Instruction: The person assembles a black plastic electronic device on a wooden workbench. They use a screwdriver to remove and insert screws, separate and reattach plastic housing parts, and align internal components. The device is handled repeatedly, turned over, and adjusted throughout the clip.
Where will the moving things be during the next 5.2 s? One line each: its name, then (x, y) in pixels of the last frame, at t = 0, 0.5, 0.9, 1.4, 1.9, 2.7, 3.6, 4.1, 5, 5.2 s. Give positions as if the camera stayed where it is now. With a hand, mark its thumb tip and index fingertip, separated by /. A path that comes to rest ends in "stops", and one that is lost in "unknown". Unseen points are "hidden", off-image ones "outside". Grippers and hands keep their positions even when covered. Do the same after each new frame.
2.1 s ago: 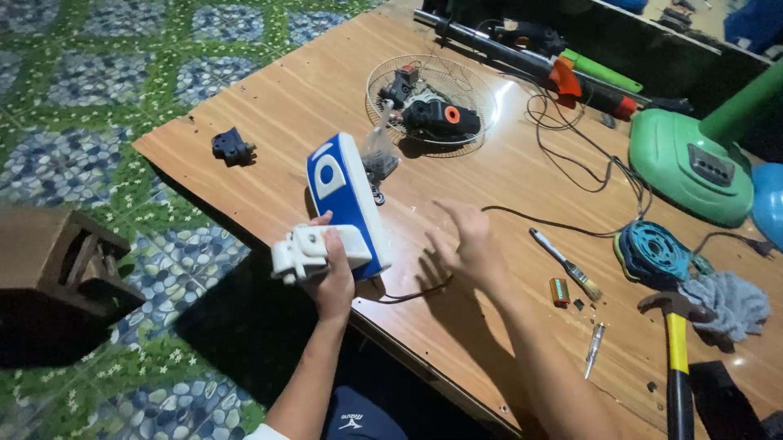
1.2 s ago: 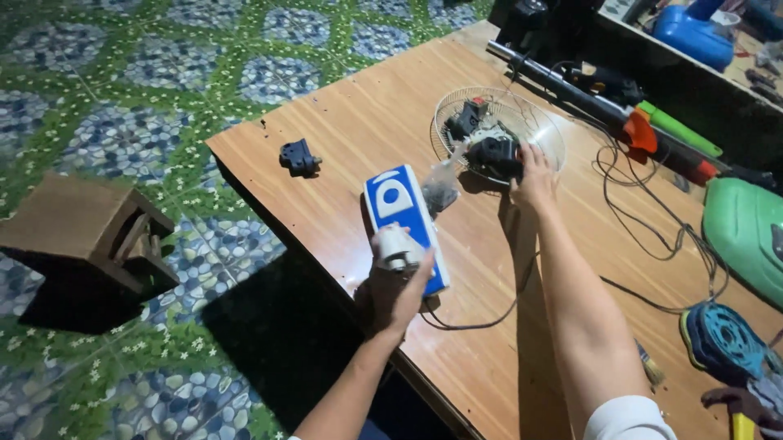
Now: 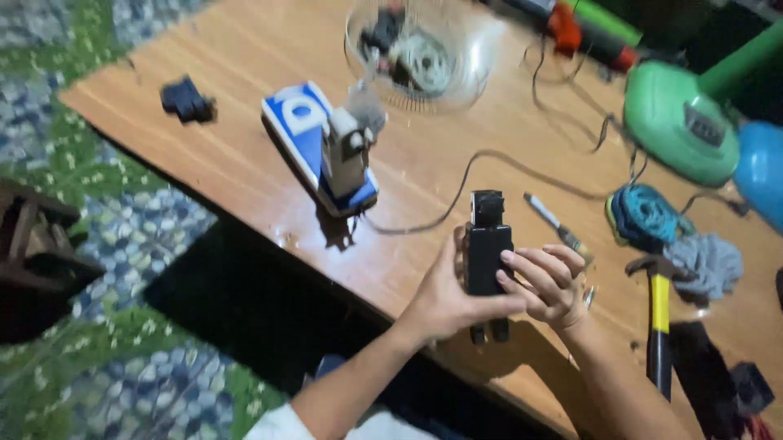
black plastic housing with orange ring: (488, 263) (495, 310) (499, 329) (502, 338) (506, 352) (448, 387) (463, 379) (461, 369) (446, 360) (444, 357)
clear-handled tester screwdriver: (590, 297) (590, 297) (590, 297) (587, 328) (694, 307) (640, 316) (652, 270) (616, 267) (624, 185) (681, 187)
small paintbrush: (558, 229) (558, 229) (558, 229) (558, 229) (558, 229) (558, 229) (558, 229) (558, 229) (597, 202) (649, 199)
black star-shaped screw knob: (488, 203) (496, 255) (496, 265) (506, 276) (513, 296) (419, 320) (429, 317) (425, 313) (408, 307) (406, 305)
left hand: (517, 309)/(496, 241) (511, 320)/(493, 287) (505, 325)/(498, 306) (513, 334)/(505, 321) (513, 345)/(500, 329) (419, 370)/(436, 363) (424, 359)/(446, 369) (419, 356)/(444, 367) (403, 350)/(430, 353) (401, 349)/(431, 360)
right hand: (503, 267)/(498, 274) (548, 339)/(574, 302) (583, 364)/(595, 354) (580, 356)/(585, 348) (662, 365)/(658, 364) (559, 361)/(551, 349) (608, 304)/(614, 274) (553, 309)/(572, 275) (590, 219)/(597, 208) (639, 214)/(645, 195)

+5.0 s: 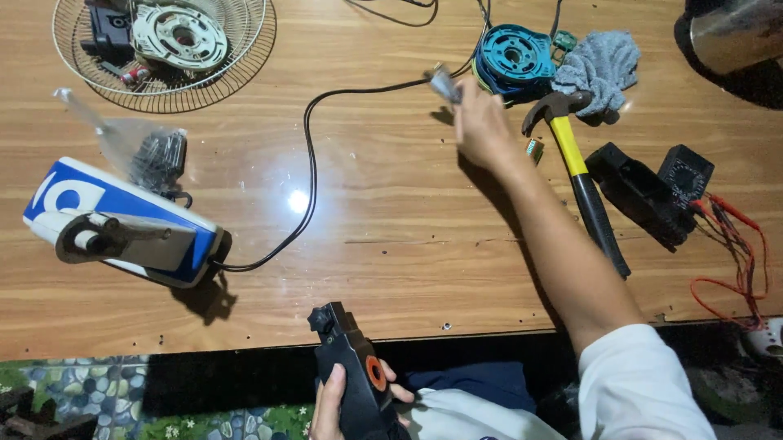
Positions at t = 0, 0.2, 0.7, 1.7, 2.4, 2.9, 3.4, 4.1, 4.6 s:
black plastic housing with orange ring: (356, 379) (354, 379) (358, 378) (349, 388) (352, 396) (400, 351) (400, 303) (392, 308) (370, 314)
clear-handled tester screwdriver: (440, 78) (495, 53) (466, 121) (517, 165) (487, 260) (519, 252) (428, 316) (415, 297) (402, 291)
small paintbrush: (450, 90) (495, 60) (447, 109) (506, 180) (483, 280) (519, 244) (498, 249) stops
black star-shaped screw knob: (319, 319) (316, 319) (321, 318) (314, 324) (316, 327) (388, 291) (412, 269) (396, 271) (372, 269)
left hand: (331, 368)/(366, 345) (329, 369)/(370, 351) (332, 370)/(365, 351) (331, 373)/(357, 355) (343, 377)/(351, 346) (421, 350)/(397, 313) (414, 312)/(369, 274) (436, 342)/(352, 282) (392, 340)/(327, 288)
right hand: (460, 106)/(461, 90) (499, 77)/(496, 49) (444, 108)/(441, 102) (504, 182)/(504, 179) (488, 292)/(481, 280) (499, 295)/(517, 231) (432, 330)/(421, 287) (404, 309)/(404, 286) (417, 283)/(407, 275)

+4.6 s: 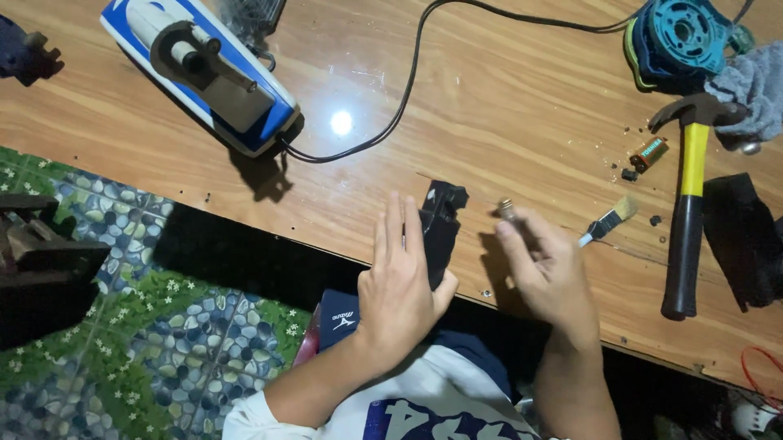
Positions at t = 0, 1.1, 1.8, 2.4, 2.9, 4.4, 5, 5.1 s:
black plastic housing with orange ring: (437, 242) (434, 250) (433, 246) (450, 235) stops
clear-handled tester screwdriver: (516, 222) (520, 191) stops
left hand: (447, 276)/(406, 200) (441, 268)/(411, 219) (439, 267)/(405, 201) (462, 249)/(428, 225) (459, 239)/(425, 222) (453, 240)/(423, 221) (455, 235)/(424, 220) (457, 233)/(424, 219)
right hand: (502, 228)/(493, 217) (444, 206)/(454, 193) (456, 213)/(444, 189) (467, 209)/(457, 193) (457, 201)/(460, 176) (453, 213)/(441, 174) (465, 204)/(446, 187) (470, 201)/(448, 187)

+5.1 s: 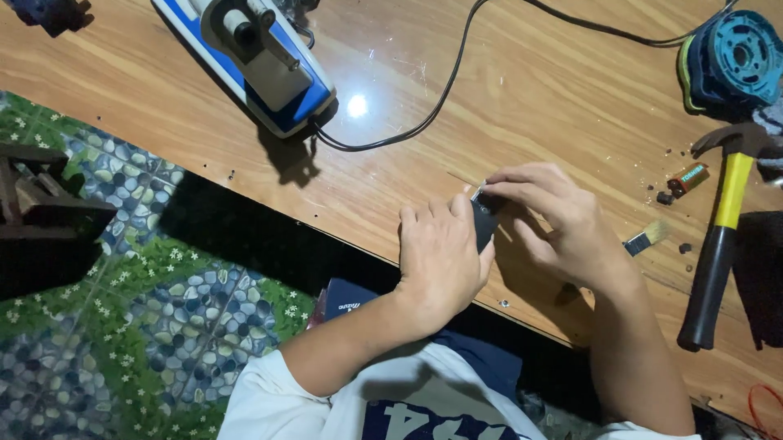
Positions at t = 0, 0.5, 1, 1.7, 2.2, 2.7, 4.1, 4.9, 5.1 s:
black star-shaped screw knob: (493, 202) (494, 201) (501, 193) (500, 196) (501, 193) (499, 193) (502, 192) (516, 177) (505, 181)
left hand: (486, 238)/(453, 218) (486, 240)/(454, 217) (487, 237)/(455, 218) (487, 235)/(453, 218) (488, 232)/(453, 220) (487, 235)/(453, 223) (486, 238)/(454, 222) (470, 290)/(440, 211) (469, 290)/(444, 219)
right hand: (509, 207)/(490, 189) (506, 203)/(487, 190) (496, 206)/(502, 159) (508, 213)/(498, 186) (503, 212)/(499, 177) (507, 211)/(499, 176) (487, 216)/(499, 163) (510, 188)/(508, 155) (521, 206)/(495, 160)

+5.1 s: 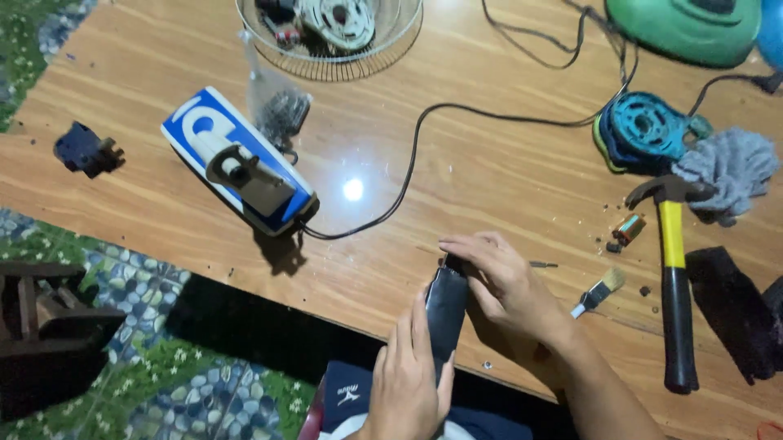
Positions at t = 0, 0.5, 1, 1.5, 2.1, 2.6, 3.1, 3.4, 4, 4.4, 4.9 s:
black star-shaped screw knob: (458, 263) (481, 265) (485, 276) (480, 280) (483, 273) (486, 268) (483, 278) (485, 275) (487, 271) (484, 277) (484, 277)
left hand: (451, 360)/(418, 298) (440, 350)/(414, 323) (438, 340)/(412, 329) (415, 336)/(411, 328) (415, 338)/(414, 331) (417, 338)/(415, 328) (418, 338)/(415, 327) (417, 338)/(415, 328) (419, 340)/(416, 327) (420, 341)/(416, 327) (425, 342)/(415, 328)
right hand: (476, 280)/(445, 248) (460, 267)/(475, 255) (480, 282)/(472, 262) (494, 291)/(474, 269) (494, 293)/(475, 257) (482, 284)/(483, 256) (502, 294)/(475, 270) (492, 287)/(478, 264) (490, 286)/(481, 260) (500, 292)/(474, 266) (495, 292)/(470, 265)

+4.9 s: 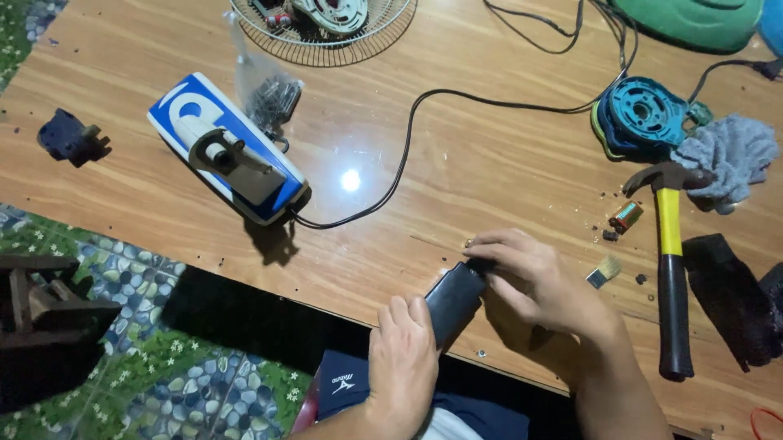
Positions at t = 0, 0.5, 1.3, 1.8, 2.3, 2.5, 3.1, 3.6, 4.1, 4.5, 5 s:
clear-handled tester screwdriver: (468, 248) (468, 248) (468, 248) (499, 238) (517, 221) (512, 226) (501, 230) (495, 226) (490, 225) (481, 217) (479, 215)
black star-shaped screw knob: (482, 264) (512, 229) (517, 216) stops
left hand: (424, 331)/(414, 317) (416, 325)/(415, 316) (436, 337)/(419, 308) (436, 336)/(420, 309) (450, 336)/(421, 275) (445, 340)/(429, 280) (446, 341)/(429, 282) (445, 336)/(429, 284) (448, 338)/(432, 285) stops
right hand: (493, 280)/(468, 253) (517, 245)/(502, 219) (519, 209)/(523, 193) (508, 244)/(507, 234) (536, 240)/(550, 190) (532, 256)/(548, 216) (532, 258)/(550, 226) (515, 256)/(534, 223) (531, 251)/(543, 224) (524, 255)/(540, 223) (524, 259)/(524, 228)

